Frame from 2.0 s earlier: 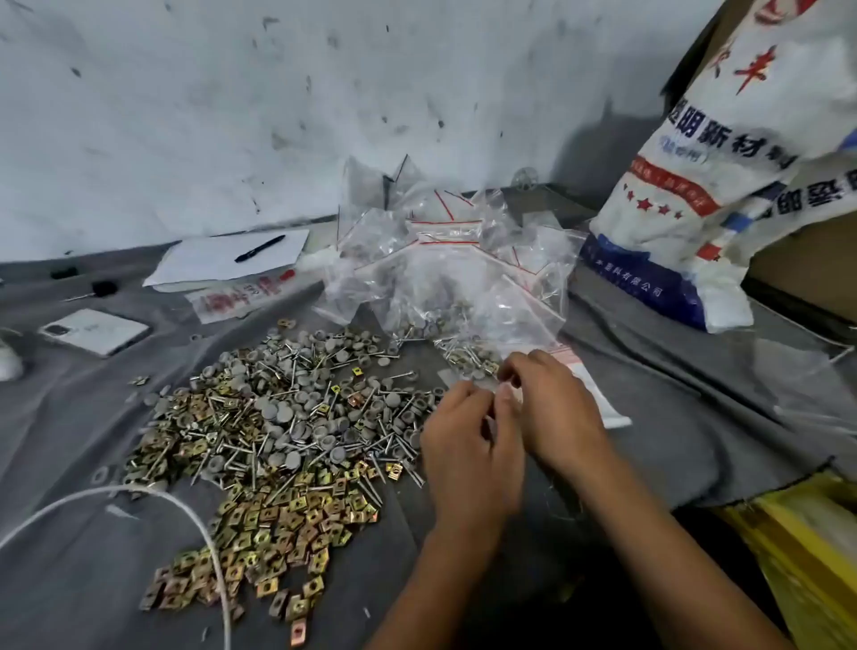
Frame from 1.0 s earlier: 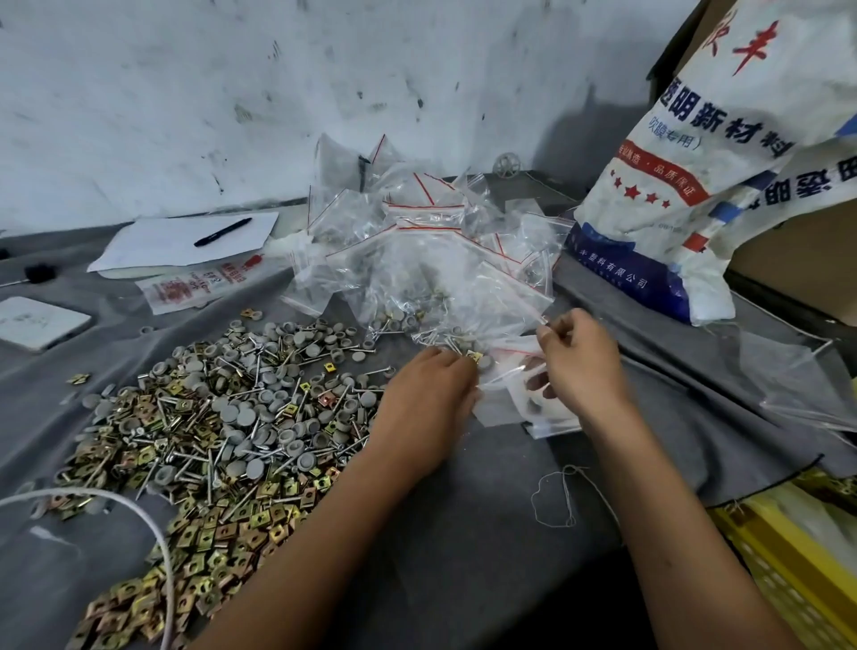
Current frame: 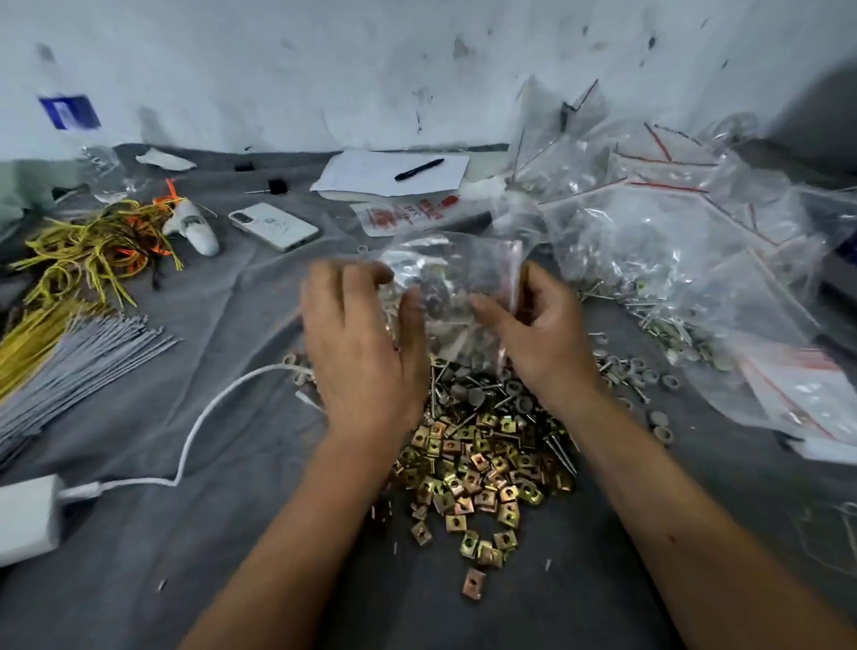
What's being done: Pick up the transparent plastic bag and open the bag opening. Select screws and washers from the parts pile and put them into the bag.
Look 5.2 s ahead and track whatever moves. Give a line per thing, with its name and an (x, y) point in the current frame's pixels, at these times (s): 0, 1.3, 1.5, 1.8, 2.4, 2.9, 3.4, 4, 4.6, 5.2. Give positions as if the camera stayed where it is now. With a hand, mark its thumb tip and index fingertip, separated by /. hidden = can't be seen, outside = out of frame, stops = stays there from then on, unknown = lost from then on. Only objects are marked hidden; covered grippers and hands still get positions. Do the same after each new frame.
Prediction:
transparent zip bag with red seal: (449, 295) (481, 320) (480, 314) (482, 311) (484, 316) (476, 309) (442, 284) (454, 309) (461, 309) (464, 309)
left hand: (403, 282)/(385, 282) (463, 332)/(483, 321) (461, 336)/(483, 328) (463, 341)/(474, 334) (466, 341)/(463, 330) (476, 337)/(470, 350) (402, 309)/(400, 322) (446, 324)/(442, 332) (461, 318)/(459, 327) (444, 313)/(436, 317)
right hand: (469, 297)/(480, 285) (476, 321)/(468, 331) (479, 320)/(469, 332) (461, 322)/(480, 350) (480, 315)/(483, 341) (480, 320)/(484, 343) (515, 308)/(519, 320) (493, 375)/(503, 366) (477, 328)/(484, 322) (513, 393)/(518, 379)

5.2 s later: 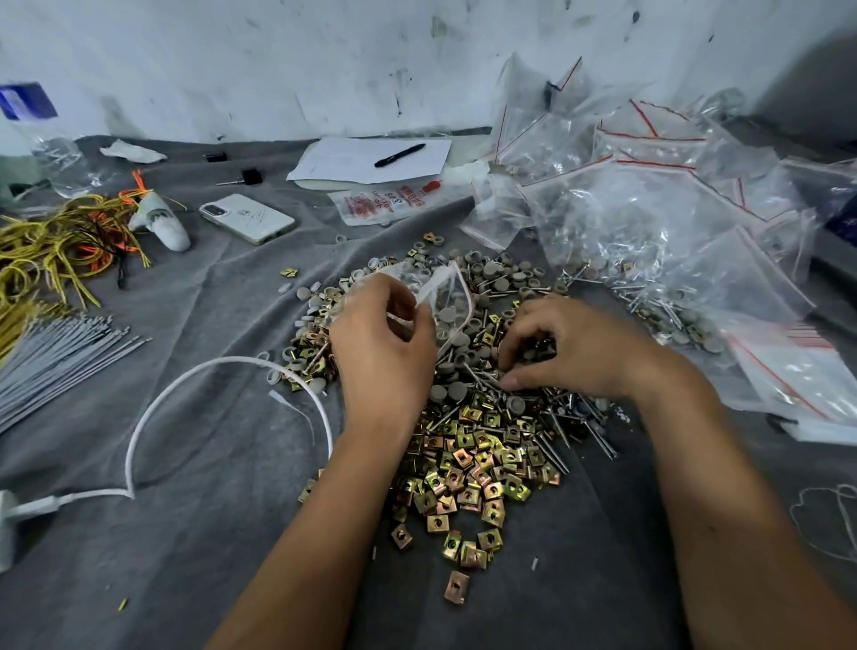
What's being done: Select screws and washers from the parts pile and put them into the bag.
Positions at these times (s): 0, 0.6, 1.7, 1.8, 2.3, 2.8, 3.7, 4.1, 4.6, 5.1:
gray round washer: hidden hidden hidden hidden hidden hidden (438, 391) (461, 327) hidden hidden
left hand: (423, 302)/(414, 307) (429, 310)/(431, 319) (401, 301)/(408, 312) (401, 300)/(406, 312) (408, 301)/(412, 313) (405, 284)/(404, 298) (381, 289)/(383, 299) (391, 289)/(393, 299) (411, 297)/(412, 308) (403, 292)/(402, 303)
right hand: (497, 383)/(502, 368) (491, 321)/(496, 315) (476, 329)/(476, 320) (465, 357)/(462, 339) (480, 309)/(481, 297) (449, 316)/(441, 296) (434, 396)/(442, 358) (467, 337)/(464, 316) (484, 297)/(484, 271) (465, 346)/(465, 327)

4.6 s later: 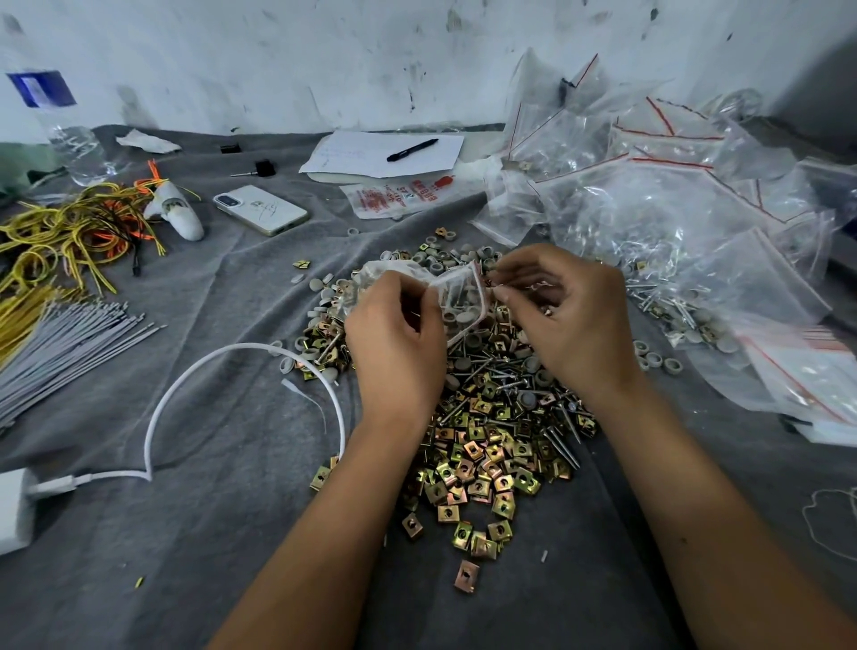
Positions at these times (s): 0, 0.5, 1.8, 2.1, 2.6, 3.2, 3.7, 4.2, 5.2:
transparent zip bag with red seal: (449, 295) (445, 290) (445, 288) (446, 286) (431, 264) (451, 291) (449, 292) (457, 294) (440, 284)
silver screw: hidden hidden (474, 354) (466, 309) hidden hidden hidden hidden hidden
left hand: (425, 289)/(425, 300) (416, 284)/(415, 295) (419, 283)/(421, 292) (433, 289)/(433, 298) (392, 265)/(397, 279) (424, 287)/(423, 298) (422, 290)/(427, 301) (444, 295)/(444, 307) (411, 280)/(417, 295)
right hand: (498, 290)/(499, 264) (476, 340)/(476, 321) (486, 351)/(489, 346) (473, 318)/(481, 305) (488, 308)/(489, 297) (483, 343)/(487, 344) (493, 302)/(500, 305) (480, 320)/(480, 297) (472, 344)/(478, 345)

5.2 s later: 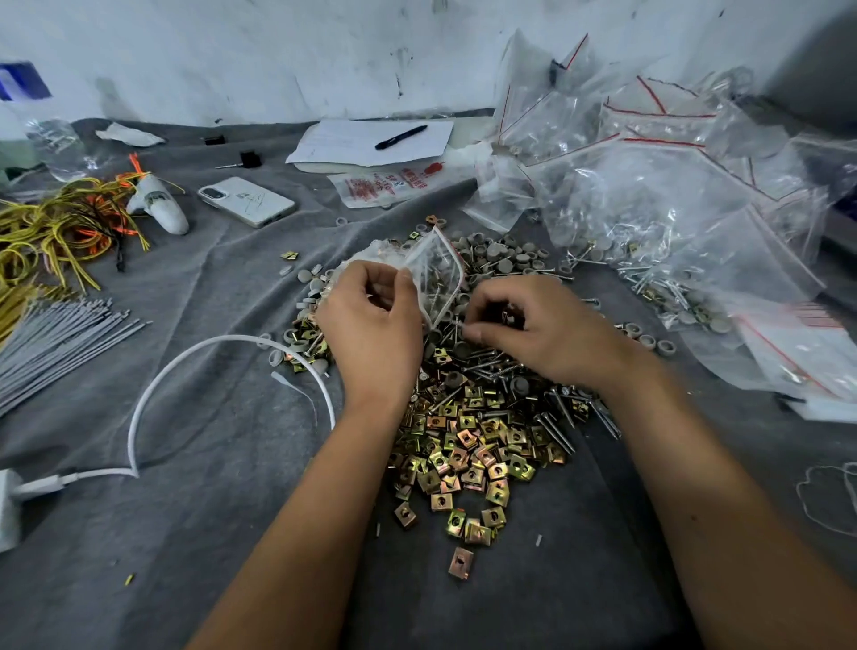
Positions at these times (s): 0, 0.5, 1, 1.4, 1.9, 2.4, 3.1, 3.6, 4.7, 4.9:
transparent zip bag with red seal: (428, 271) (444, 275) (427, 266) (413, 262) (440, 272) (440, 274) (430, 269) (431, 271) (442, 271) (429, 269)
silver screw: hidden hidden hidden (442, 406) (458, 296) hidden hidden hidden hidden hidden
silver screw: hidden hidden hidden hidden hidden hidden (491, 345) (498, 294) hidden hidden
left hand: (399, 267)/(405, 283) (427, 276)/(429, 288) (393, 267)/(398, 280) (374, 266)/(381, 281) (421, 273)/(422, 285) (412, 270)/(418, 283) (398, 269)/(407, 282) (400, 266)/(406, 281) (427, 276)/(432, 290) (395, 268)/(403, 282)
right hand: (463, 331)/(470, 332) (467, 292)/(480, 275) (456, 315)/(464, 304) (442, 404)/(443, 384) (472, 292)/(470, 287) (481, 278)/(491, 272) (476, 357)/(481, 344) (488, 298)/(481, 285) (461, 294)/(467, 274) (448, 346)/(446, 337)

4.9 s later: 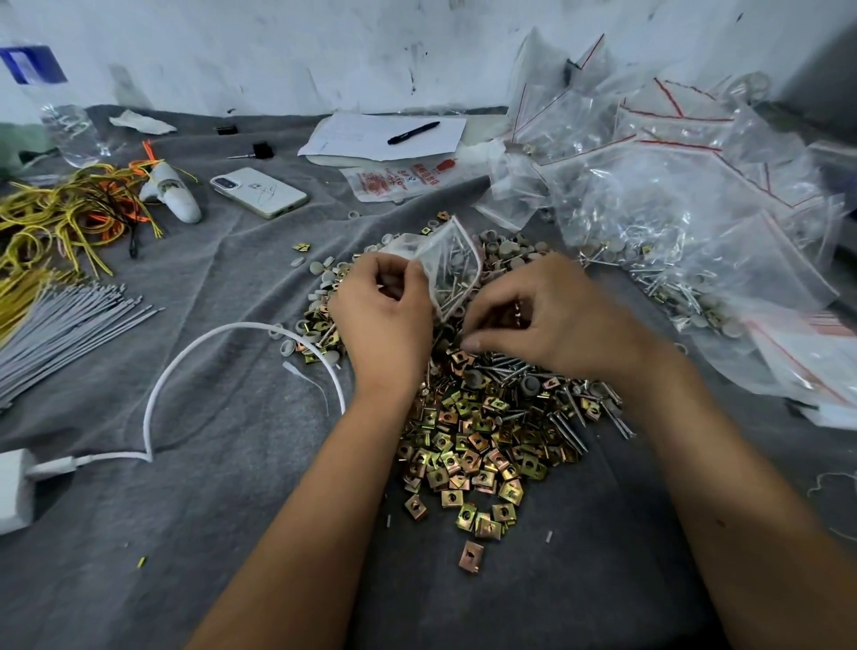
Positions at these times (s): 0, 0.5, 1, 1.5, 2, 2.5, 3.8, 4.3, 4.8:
transparent zip bag with red seal: (445, 264) (434, 262) (421, 264) (415, 266) (418, 264) (405, 260) (458, 271) (451, 273) (451, 272)
left hand: (410, 262)/(418, 276) (402, 266)/(408, 277) (388, 270)/(390, 283) (381, 270)/(383, 281) (381, 268)/(383, 280) (364, 262)/(366, 276) (422, 272)/(426, 286) stops
right hand: (462, 341)/(461, 332) (447, 419)/(439, 405) (437, 377)/(434, 366) (414, 449)/(406, 436) (414, 391)/(409, 392) (407, 399)/(408, 382) (527, 262)/(523, 252) (501, 306)/(510, 302) (471, 340)/(487, 320)

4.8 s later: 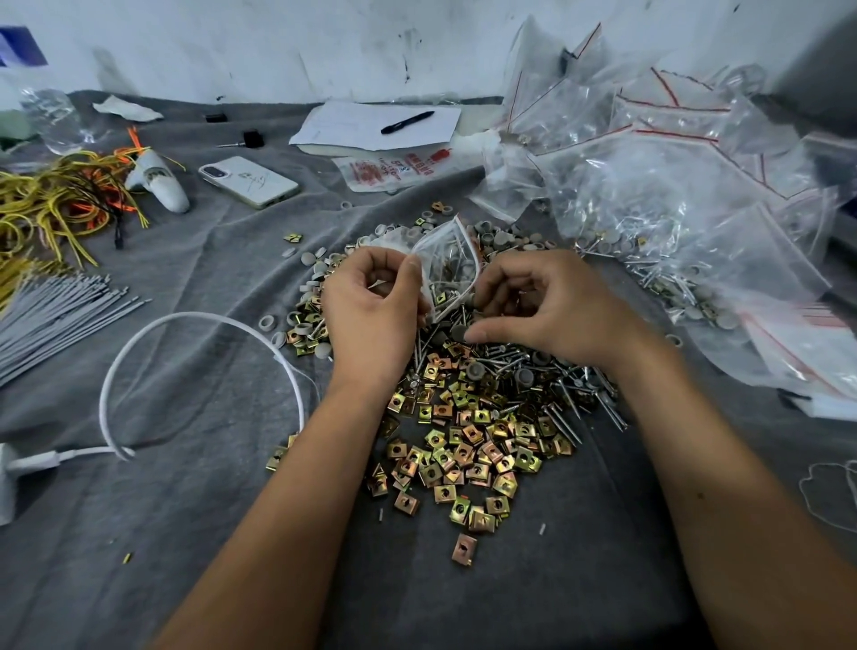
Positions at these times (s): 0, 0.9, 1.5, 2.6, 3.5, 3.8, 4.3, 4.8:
gray round washer: hidden hidden hidden (524, 251) (466, 268) hidden hidden hidden
left hand: (411, 258)/(414, 273) (408, 261)/(412, 275) (408, 260)/(414, 273) (407, 259)/(414, 272) (429, 264)/(431, 278) (418, 264)/(420, 276) stops
right hand: (464, 330)/(481, 311) (485, 327)/(503, 321) (488, 320)/(487, 307) (519, 257)/(514, 257) (471, 274)/(469, 253) (537, 270)/(513, 260) (533, 252)/(539, 229) (449, 274)/(448, 240)

